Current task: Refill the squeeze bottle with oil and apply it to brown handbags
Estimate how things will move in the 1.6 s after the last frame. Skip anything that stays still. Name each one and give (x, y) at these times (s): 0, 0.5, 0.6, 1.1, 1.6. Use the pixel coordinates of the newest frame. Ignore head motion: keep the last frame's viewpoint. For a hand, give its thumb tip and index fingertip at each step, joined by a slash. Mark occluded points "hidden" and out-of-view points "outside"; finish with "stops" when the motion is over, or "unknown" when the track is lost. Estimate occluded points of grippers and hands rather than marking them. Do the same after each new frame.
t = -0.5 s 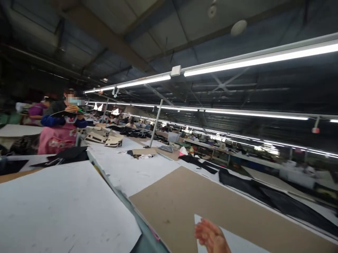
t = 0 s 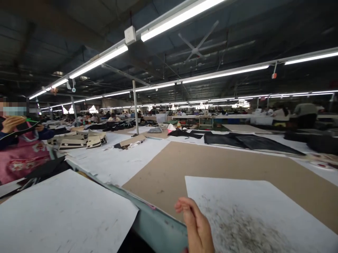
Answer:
right hand: (186, 205)/(178, 204) (199, 206)/(183, 207) (198, 206)/(181, 209) (192, 196)/(175, 200) (263, 231)/(265, 231)

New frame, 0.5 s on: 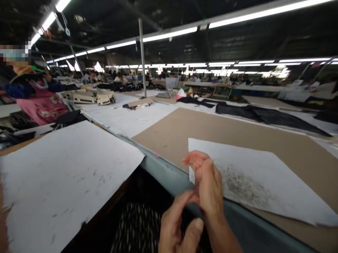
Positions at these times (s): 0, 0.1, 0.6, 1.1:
left hand: (198, 223)/(192, 194) (196, 221)/(193, 195) (182, 194)/(185, 190) (233, 218)/(233, 216)
right hand: (208, 157)/(189, 157) (208, 158)/(186, 158) (197, 151)/(180, 151) (262, 186)/(261, 186)

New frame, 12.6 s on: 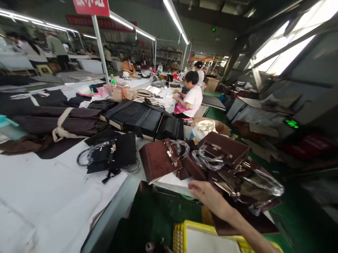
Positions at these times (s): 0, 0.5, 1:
brown handbag with gold clasp and plastic-wrapped handles: (160, 160) (167, 157) (170, 139)
right hand: (191, 192)/(188, 193) (183, 140)/(183, 140) (194, 111)/(194, 116)

